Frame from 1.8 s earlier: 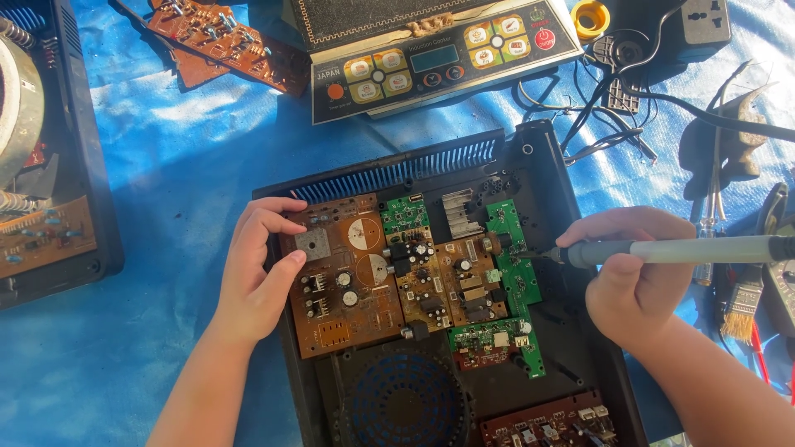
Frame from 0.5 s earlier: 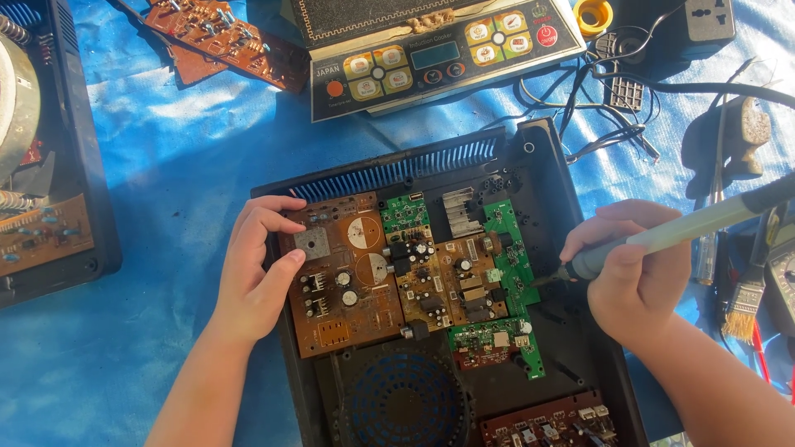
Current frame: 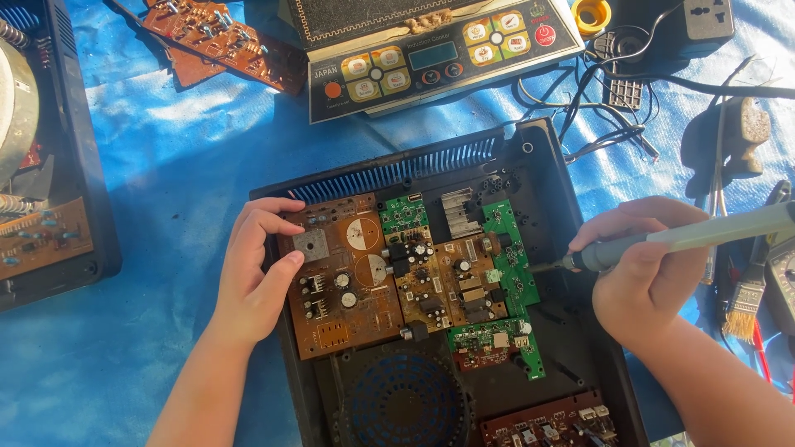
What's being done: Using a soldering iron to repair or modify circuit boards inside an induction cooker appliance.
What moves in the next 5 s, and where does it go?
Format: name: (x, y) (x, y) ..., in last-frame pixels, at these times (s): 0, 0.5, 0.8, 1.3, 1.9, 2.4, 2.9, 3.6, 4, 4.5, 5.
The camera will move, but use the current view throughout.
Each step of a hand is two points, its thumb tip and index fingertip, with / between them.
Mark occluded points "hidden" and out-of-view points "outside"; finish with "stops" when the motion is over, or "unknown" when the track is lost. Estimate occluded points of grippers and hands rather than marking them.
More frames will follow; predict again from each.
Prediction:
soldering iron with pale green and gray handle: (668, 241) (662, 249) (654, 249) (663, 249) (658, 240) (665, 246) (660, 242) (669, 236) (678, 238) (656, 229) (672, 245)
right hand: (655, 240)/(641, 203) (642, 246)/(582, 245) (620, 252)/(571, 245) (649, 251)/(596, 228) (639, 242)/(582, 233) (654, 248)/(597, 229) (640, 241)/(582, 234) (657, 229)/(636, 197) (670, 227)/(672, 203) (636, 225)/(618, 198) (667, 239)/(626, 225)

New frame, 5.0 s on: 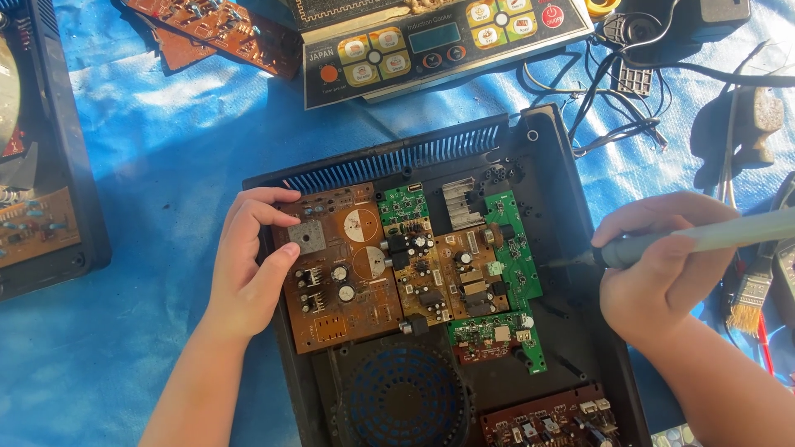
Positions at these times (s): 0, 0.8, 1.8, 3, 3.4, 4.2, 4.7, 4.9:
soldering iron with pale green and gray handle: (686, 241) (631, 273) (626, 278) (619, 294) (611, 301) stops
right hand: (682, 235)/(636, 219) (598, 301)/(573, 254) (591, 309)/(573, 262) (584, 327)/(562, 280) (580, 340)/(550, 288) (578, 340)/(550, 293) (565, 338)/(549, 301) (573, 335)/(549, 296)

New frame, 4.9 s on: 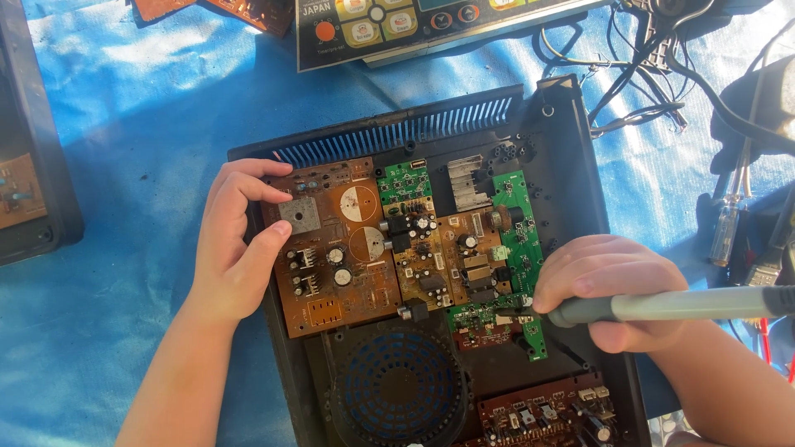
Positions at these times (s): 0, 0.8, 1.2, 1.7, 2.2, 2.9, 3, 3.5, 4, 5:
soldering iron with pale green and gray handle: (646, 305) (688, 217) (685, 216) (685, 216) (706, 223) (652, 291) (651, 292) (652, 293) (635, 306) (642, 280)
right hand: (594, 335)/(571, 293) (674, 202)/(660, 177) (668, 205)/(658, 176) (669, 208)/(669, 181) (696, 226)/(694, 188) (597, 296)/(616, 254) (596, 297)/(613, 253) (602, 302)/(615, 259) (578, 304)/(577, 274) (596, 295)/(597, 249)

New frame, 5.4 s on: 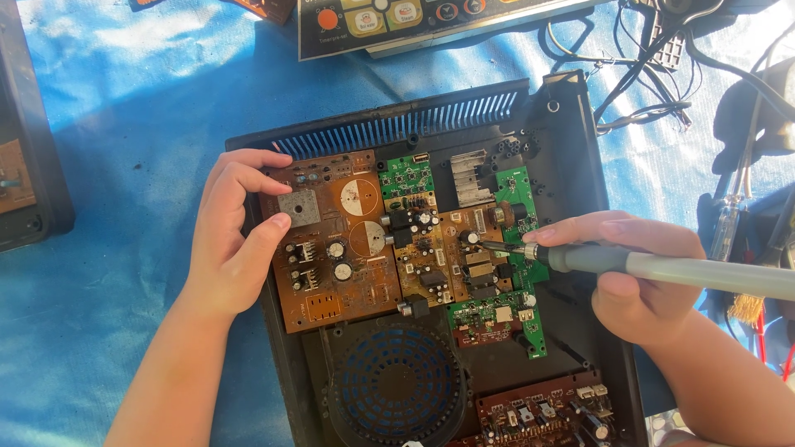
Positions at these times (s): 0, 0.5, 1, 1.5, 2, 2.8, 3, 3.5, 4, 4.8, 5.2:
soldering iron with pale green and gray handle: (651, 267) (650, 254) (657, 232) (675, 244) (700, 270) (675, 256) (677, 253) (675, 254) (715, 300) (679, 370) (632, 357)
left hand: (282, 224)/(281, 199) (283, 227)/(282, 202) (277, 224)/(278, 201) (280, 232)/(286, 214) (279, 246)/(283, 228) (283, 240)/(287, 225) (283, 239)/(286, 224) (283, 239)/(288, 224) stops
right hand: (609, 286)/(615, 233) (609, 265)/(553, 232) (618, 247)/(605, 199) (632, 256)/(624, 200) (685, 279)/(667, 214) (654, 269)/(635, 204) (652, 267)/(633, 205) (652, 266)/(633, 205) (727, 311)/(727, 242) (683, 390)/(642, 332) (593, 370)/(586, 321)

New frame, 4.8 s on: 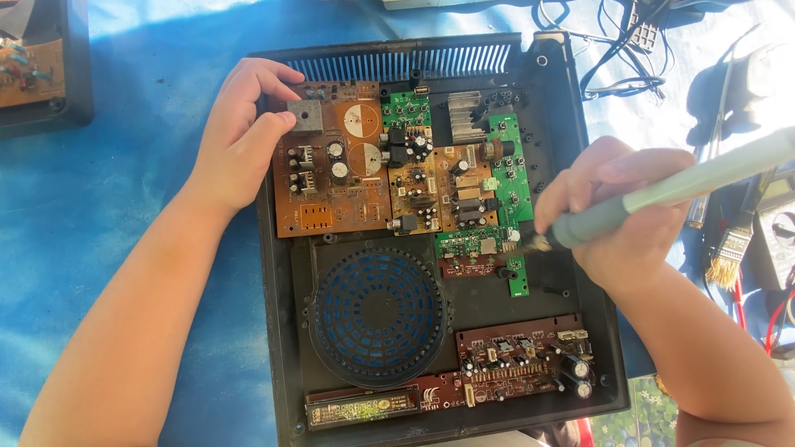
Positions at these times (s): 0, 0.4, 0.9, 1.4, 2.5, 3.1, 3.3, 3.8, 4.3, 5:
soldering iron with pale green and gray handle: (655, 196) (611, 209) (608, 208) (613, 208) (618, 201) (608, 206) (621, 195) (620, 197) (603, 203) (595, 200)
right hand: (659, 207)/(620, 176) (574, 227)/(568, 186) (572, 227)/(567, 183) (581, 229)/(574, 182) (612, 213)/(610, 164) (594, 220)/(593, 170) (606, 195)/(576, 181) (605, 198)/(573, 186) (588, 219)/(574, 169) (588, 220)/(586, 166)

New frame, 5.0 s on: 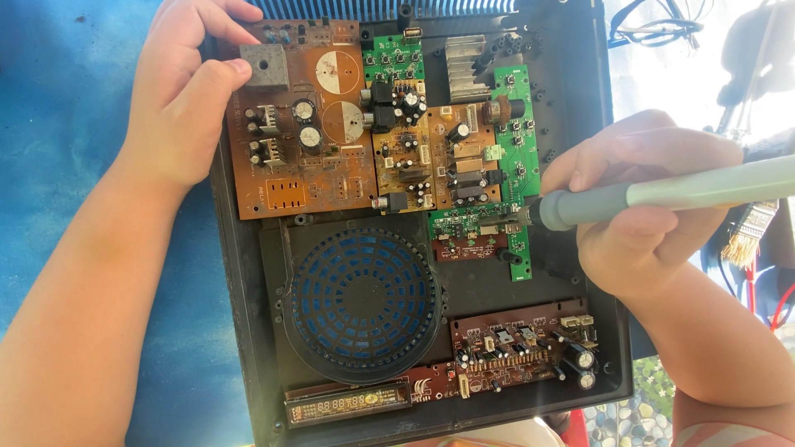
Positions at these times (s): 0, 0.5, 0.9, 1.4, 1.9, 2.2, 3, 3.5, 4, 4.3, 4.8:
soldering iron with pale green and gray handle: (661, 195) (623, 199) (623, 201) (651, 207) (635, 201) (647, 214) (618, 215) (614, 217) (617, 220) (609, 224) (606, 224)
left hand: (236, 70)/(245, 51) (236, 71)/(246, 50) (234, 72)/(245, 53) (235, 77)/(250, 55) (235, 77)/(251, 59) (235, 77)/(251, 59) (233, 78)/(252, 63) stops
right hand: (652, 224)/(649, 145) (595, 226)/(581, 158) (597, 233)/(577, 160) (656, 231)/(643, 158) (625, 219)/(584, 164) (651, 251)/(641, 173) (599, 245)/(573, 177) (590, 240)/(568, 181) (608, 260)/(580, 181) (593, 261)/(568, 188) (583, 258)/(556, 187)

